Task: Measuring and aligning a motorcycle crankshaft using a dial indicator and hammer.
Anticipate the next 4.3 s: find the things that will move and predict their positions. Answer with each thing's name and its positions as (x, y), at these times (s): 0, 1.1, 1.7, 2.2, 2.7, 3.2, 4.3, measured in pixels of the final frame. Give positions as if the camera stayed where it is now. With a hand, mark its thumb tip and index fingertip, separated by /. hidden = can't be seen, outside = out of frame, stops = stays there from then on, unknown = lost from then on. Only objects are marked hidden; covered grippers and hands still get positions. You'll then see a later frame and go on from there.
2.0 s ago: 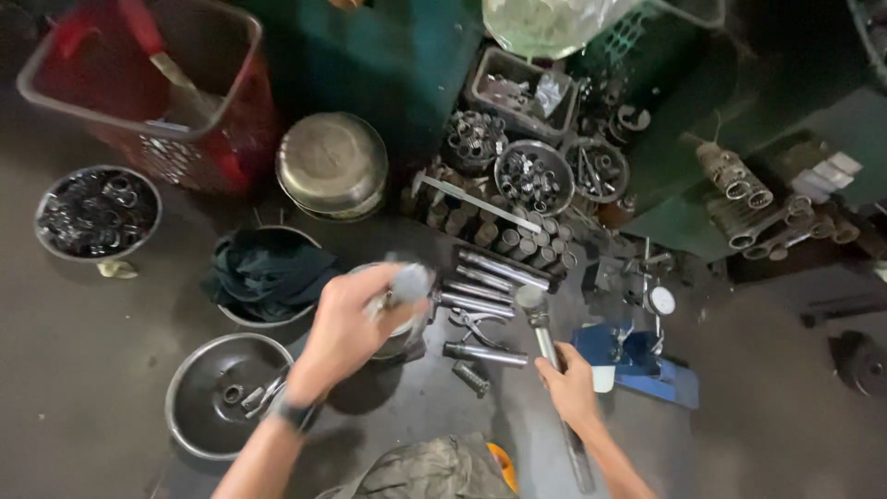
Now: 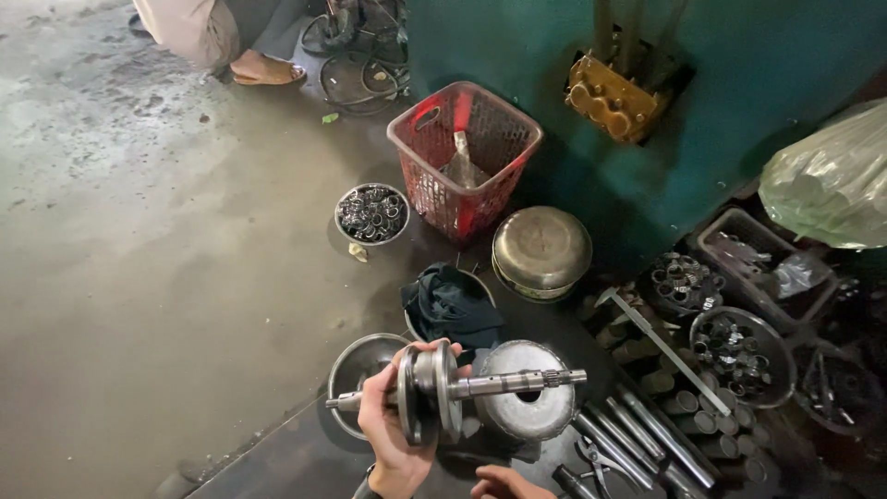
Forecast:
large steel hammer: hidden outside outside outside outside outside (673, 399)
steel punch: hidden (474, 469) outside outside (584, 377) (572, 377) (562, 382)
crankshaft with connecting rod: (437, 392) (518, 391) (531, 399) stops
left hand: (386, 364)/(429, 344) (532, 378)/(525, 360) (472, 479)/(465, 457) outside (596, 402)/(598, 380) (580, 398)/(576, 378) (567, 402)/(564, 379)
right hand: outside/(478, 473) outside outside/(471, 484) outside outside outside (687, 416)/(671, 439)

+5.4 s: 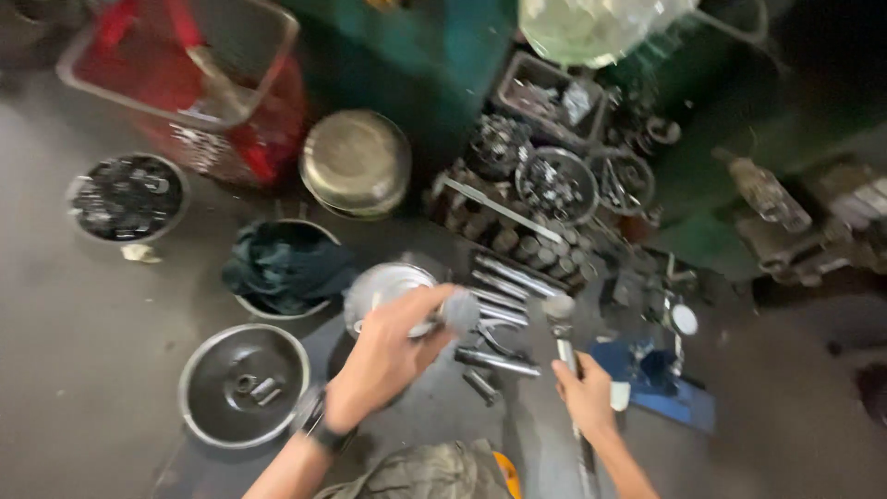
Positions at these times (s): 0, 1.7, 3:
crankshaft with connecting rod: (392, 294) (309, 379) (404, 361)
left hand: (457, 334)/(452, 297) (237, 398)/(268, 353) (353, 398)/(383, 355)

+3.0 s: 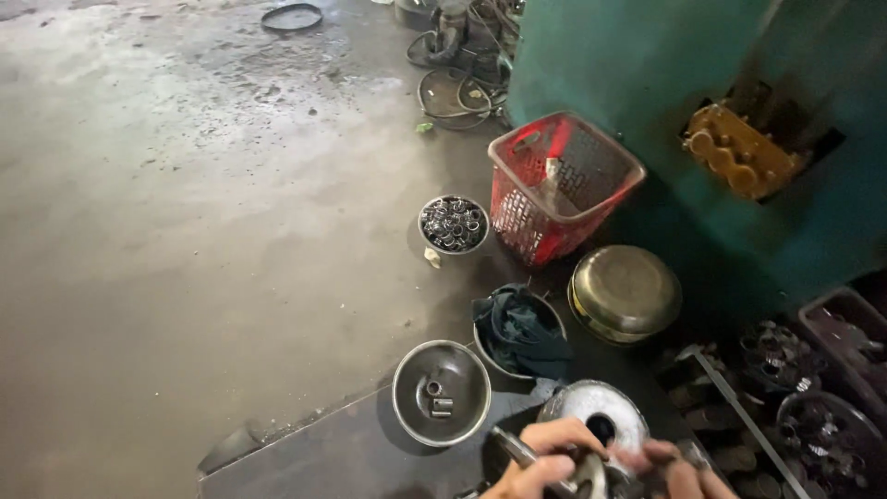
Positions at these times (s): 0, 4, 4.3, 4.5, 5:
crankshaft with connecting rod: (582, 474) (526, 388) stops
left hand: (555, 463)/(588, 450) outside outside outside outside
right hand: (635, 444)/(629, 418) outside outside outside outside

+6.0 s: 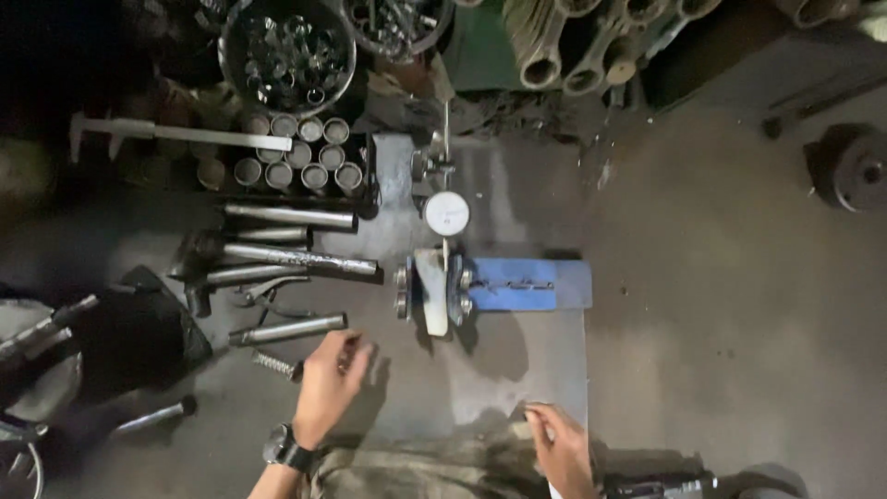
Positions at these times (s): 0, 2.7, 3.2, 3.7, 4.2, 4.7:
blue truing stand: (502, 284) (502, 284) (502, 284) (502, 284) (510, 331) (521, 341)
white plastic wedge: (432, 292) (432, 292) (432, 292) (432, 292) (456, 338) (470, 349)
left hand: (363, 348)/(355, 334) (263, 306)/(258, 282) (367, 231)/(366, 219) (396, 222)/(411, 234) (440, 390)/(433, 287) (457, 372)/(456, 309)

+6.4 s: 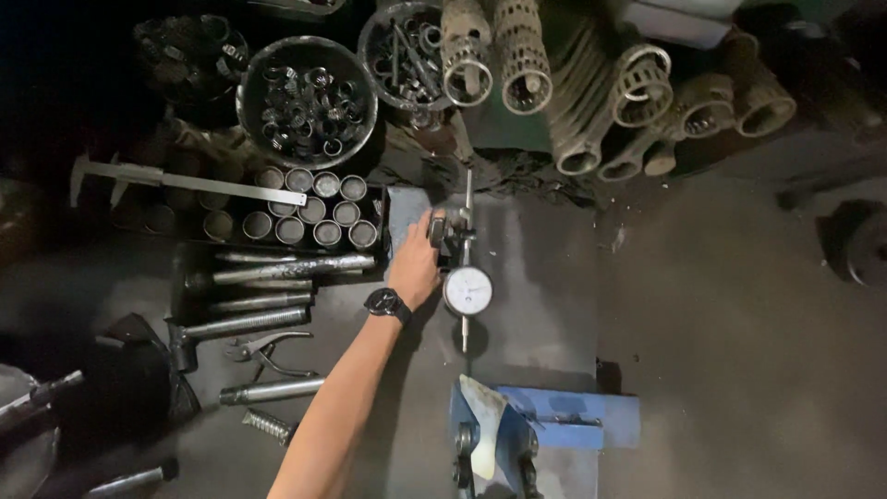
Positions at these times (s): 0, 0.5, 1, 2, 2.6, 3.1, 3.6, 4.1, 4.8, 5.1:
crankshaft with connecting rod: (28, 402) (28, 402) (28, 402) (28, 402) outside outside outside (516, 474) outside outside
dial indicator on magnetic base: (466, 287) (427, 360) (409, 373) stops
left hand: (430, 264)/(439, 213) (408, 311)/(418, 265) (325, 436)/(313, 406) outside outside outside outside (493, 466)/(549, 477) outside outside/(696, 489)

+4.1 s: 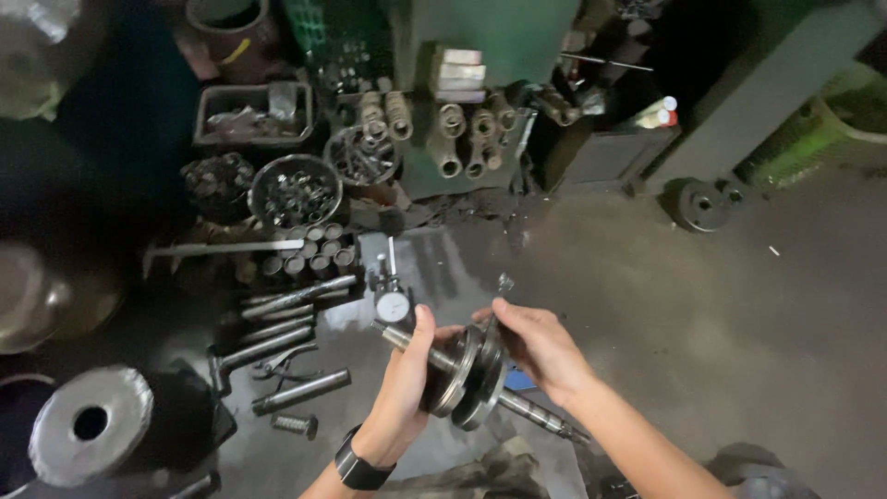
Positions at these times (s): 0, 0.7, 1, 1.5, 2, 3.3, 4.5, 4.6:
crankshaft with connecting rod: (468, 374) (587, 414) (702, 481) outside hidden hidden hidden hidden
crankshaft with connecting rod: hidden hidden hidden hidden outside (453, 380) stops
white plastic wedge: (469, 404) (469, 404) (469, 404) (469, 404) (469, 404) hidden (456, 441) (455, 442)
left hand: (421, 308)/(468, 331) (687, 346)/(660, 371) (604, 369)/(594, 354) (393, 291)/(397, 293) (475, 381)/(478, 368) (408, 394)/(412, 380) (467, 455)/(430, 435) (473, 438)/(446, 423)
right hand: (501, 306)/(481, 319) (637, 435)/(600, 420) (705, 482)/(757, 487) outside outside (496, 381)/(494, 365) stops

